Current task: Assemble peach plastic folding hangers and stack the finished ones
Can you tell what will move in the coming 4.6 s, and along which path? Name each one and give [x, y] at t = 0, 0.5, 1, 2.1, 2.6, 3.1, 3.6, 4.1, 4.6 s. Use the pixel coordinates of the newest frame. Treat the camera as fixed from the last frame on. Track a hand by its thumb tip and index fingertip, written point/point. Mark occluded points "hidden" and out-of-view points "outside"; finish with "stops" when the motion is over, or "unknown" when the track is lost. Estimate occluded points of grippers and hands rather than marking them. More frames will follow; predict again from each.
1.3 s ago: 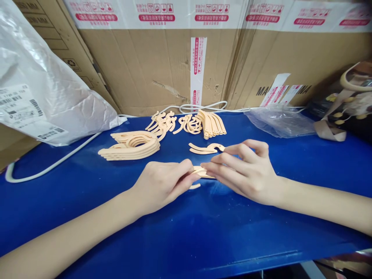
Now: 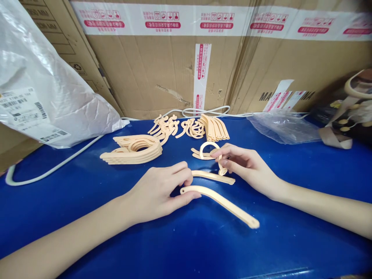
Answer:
curved peach hanger arm: [221, 201] [198, 189] [180, 159] [189, 177] [193, 176] stops
left hand: [197, 192]/[185, 191] [178, 156]/[183, 164] [183, 162]/[176, 175] [190, 182]/[191, 182] [191, 181]/[197, 178] [190, 180]/[200, 174] [191, 180]/[199, 175] [186, 177]/[201, 174] [186, 178]/[201, 174]
right hand: [220, 161]/[211, 158] [220, 162]/[210, 158] [220, 165]/[208, 169] [216, 166]/[210, 159] [216, 165]/[210, 160] [216, 167]/[212, 166] [217, 166]/[211, 165] [217, 168]/[213, 168] [217, 168]/[213, 168]

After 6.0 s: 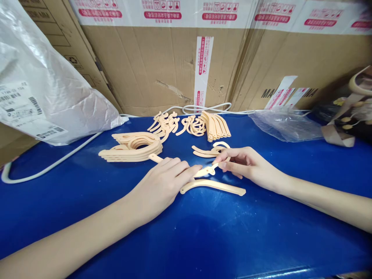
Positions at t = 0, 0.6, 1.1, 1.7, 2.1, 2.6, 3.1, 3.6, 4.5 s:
peach plastic hanger hook: [226, 147] [226, 147] [224, 148] [227, 148] [203, 137] [196, 134] [192, 134] [192, 136] [201, 147]
curved peach hanger arm: [196, 174] [196, 173] [196, 173] [190, 175] [180, 177] [169, 186] [167, 190] stops
curved peach hanger arm: [213, 184] [213, 184] [213, 184] [213, 184] [213, 184] [206, 190] [210, 191] [213, 172] [213, 173]
left hand: [189, 176]/[201, 171] [189, 176]/[199, 169] [190, 175]/[199, 170] [204, 175]/[204, 179] [202, 167]/[196, 162] [203, 164]/[191, 160] [201, 163]/[195, 160] [200, 158]/[198, 166] [201, 165]/[209, 171]
right hand: [219, 165]/[215, 168] [219, 168]/[214, 168] [216, 166]/[212, 169] [217, 170]/[209, 169] [219, 176]/[210, 170] [211, 177]/[210, 182] [210, 203]/[209, 190] [219, 172]/[214, 176] [212, 179]/[212, 178]

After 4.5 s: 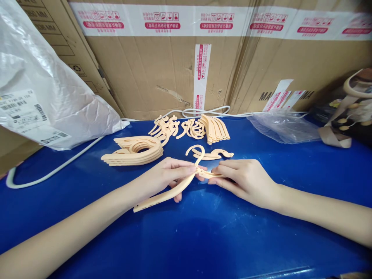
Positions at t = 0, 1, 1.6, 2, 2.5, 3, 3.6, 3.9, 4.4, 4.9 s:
peach plastic hanger hook: [201, 150] [200, 148] [191, 146] [190, 145] [194, 145] [194, 148] [200, 155] [199, 154] [196, 152] [195, 153]
curved peach hanger arm: [213, 176] [210, 178] [213, 177] [215, 176] [213, 176] [212, 178] [211, 184] stops
left hand: [201, 168]/[209, 174] [202, 172]/[206, 180] [200, 172]/[203, 161] [198, 170]/[201, 160] [199, 163]/[203, 165] [199, 166]/[204, 169] [203, 176]/[205, 182] [203, 175]/[203, 181] [200, 174]/[206, 175] [201, 173]/[201, 185]
right hand: [212, 181]/[212, 180] [213, 184]/[210, 181] [213, 181]/[212, 181] [214, 179]/[214, 181] [212, 180]/[214, 181] [212, 183]/[212, 179] [212, 191]/[215, 186] [211, 190]/[215, 186] [211, 190]/[221, 189] [212, 187]/[221, 188]

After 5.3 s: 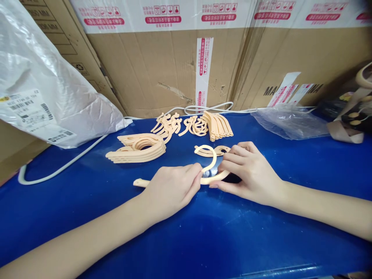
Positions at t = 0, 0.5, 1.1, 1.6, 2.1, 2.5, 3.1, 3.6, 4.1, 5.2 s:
peach plastic hanger hook: [213, 153] [214, 160] [210, 152] [224, 147] [228, 151] [228, 149] [227, 149] [222, 154] [223, 154] [224, 151]
curved peach hanger arm: [144, 184] [151, 172] [153, 171] [217, 176] [226, 175] [227, 174] [227, 175] [223, 171] [223, 171] [210, 172]
curved peach hanger arm: [221, 176] [223, 167] [221, 153] [227, 136] [225, 141] [229, 140] [227, 142] [221, 147] [218, 149] [226, 142]
notched peach hanger extension: [207, 155] [207, 155] [207, 155] [207, 155] [212, 155] [204, 162] hidden hidden [193, 170] [200, 165]
notched peach hanger extension: [217, 150] [217, 150] [217, 150] [217, 150] [217, 150] [204, 153] [197, 160] [193, 162] [194, 161] [197, 162]
left hand: [200, 174]/[195, 184] [205, 188]/[195, 192] [216, 195]/[202, 187] [206, 181]/[207, 177] [212, 190]/[211, 162] [201, 174]/[194, 166] [200, 174]/[203, 168] [186, 171]/[190, 174] [186, 174]/[190, 175] [197, 170]/[199, 167]
right hand: [211, 183]/[224, 176] [209, 192]/[215, 152] [220, 171]/[218, 170] [237, 151]/[227, 154] [235, 148]/[228, 153] [232, 147]/[229, 150] [230, 148]/[226, 151] [228, 150]/[222, 156] [213, 176]/[217, 166] [217, 178]/[207, 169]

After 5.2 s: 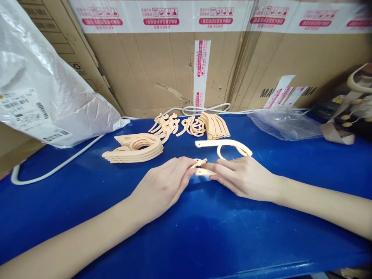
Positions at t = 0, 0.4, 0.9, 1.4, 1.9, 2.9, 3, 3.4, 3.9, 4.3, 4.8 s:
peach plastic hanger hook: [220, 151] [221, 151] [220, 152] [215, 156] [215, 156] [208, 148] [207, 146] [202, 159] [201, 148] stops
curved peach hanger arm: [206, 172] [208, 177] [209, 177] [210, 175] [210, 177] [215, 183] [215, 182] [218, 198] [209, 191] [202, 184] [201, 187]
curved peach hanger arm: [222, 143] [223, 143] [222, 144] [218, 149] [218, 150] [211, 142] [209, 140] [202, 150] [205, 141] stops
notched peach hanger extension: [196, 164] [196, 173] [194, 176] [194, 174] [192, 180] [139, 183] [138, 183] [147, 183] [184, 192] [183, 164] [188, 169]
left hand: [193, 170]/[196, 167] [193, 177]/[191, 183] [201, 183]/[186, 179] [199, 180]/[181, 179] [198, 180]/[182, 183] [200, 193]/[190, 193] [200, 191]/[190, 191] [203, 218]/[189, 209] [197, 178]/[202, 164] [190, 166]/[186, 143] [188, 171]/[198, 160]
right hand: [213, 178]/[204, 169] [215, 180]/[203, 171] [214, 181]/[207, 173] [214, 181]/[205, 176] [213, 183]/[202, 177] [223, 175]/[216, 168] [226, 161]/[221, 161] [222, 159]/[211, 160] [220, 154]/[212, 156] [217, 154]/[210, 154] [216, 153]/[211, 153]

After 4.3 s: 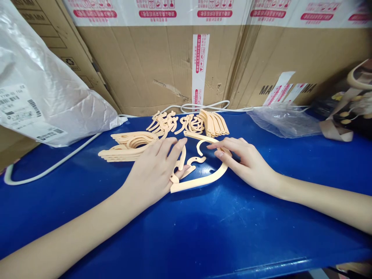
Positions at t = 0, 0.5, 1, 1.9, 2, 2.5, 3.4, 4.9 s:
peach plastic hanger hook: [199, 145] [201, 143] [201, 139] [199, 140] [199, 141] [196, 148] [219, 180] [194, 168]
curved peach hanger arm: [201, 182] [200, 186] [198, 187] [202, 186] [202, 186] [210, 177] [208, 191] [178, 195]
curved peach hanger arm: [205, 138] [206, 138] [207, 135] [206, 136] [205, 136] [199, 143] [204, 165] [201, 179]
notched peach hanger extension: [181, 162] [187, 168] [200, 167] [205, 173] [206, 173] hidden hidden hidden
left hand: [188, 164]/[184, 141] [186, 169]/[197, 158] [189, 177]/[205, 176] [194, 193]/[207, 185] [193, 191]/[208, 184] [188, 187]/[210, 182] [191, 187]/[204, 187] [190, 174]/[186, 176]
right hand: [216, 152]/[209, 152] [215, 151]/[209, 151] [215, 152]/[212, 152] [214, 155]/[211, 153] [214, 155]/[211, 153] [215, 157]/[208, 158] [212, 158]/[201, 152] [232, 126]/[228, 131]

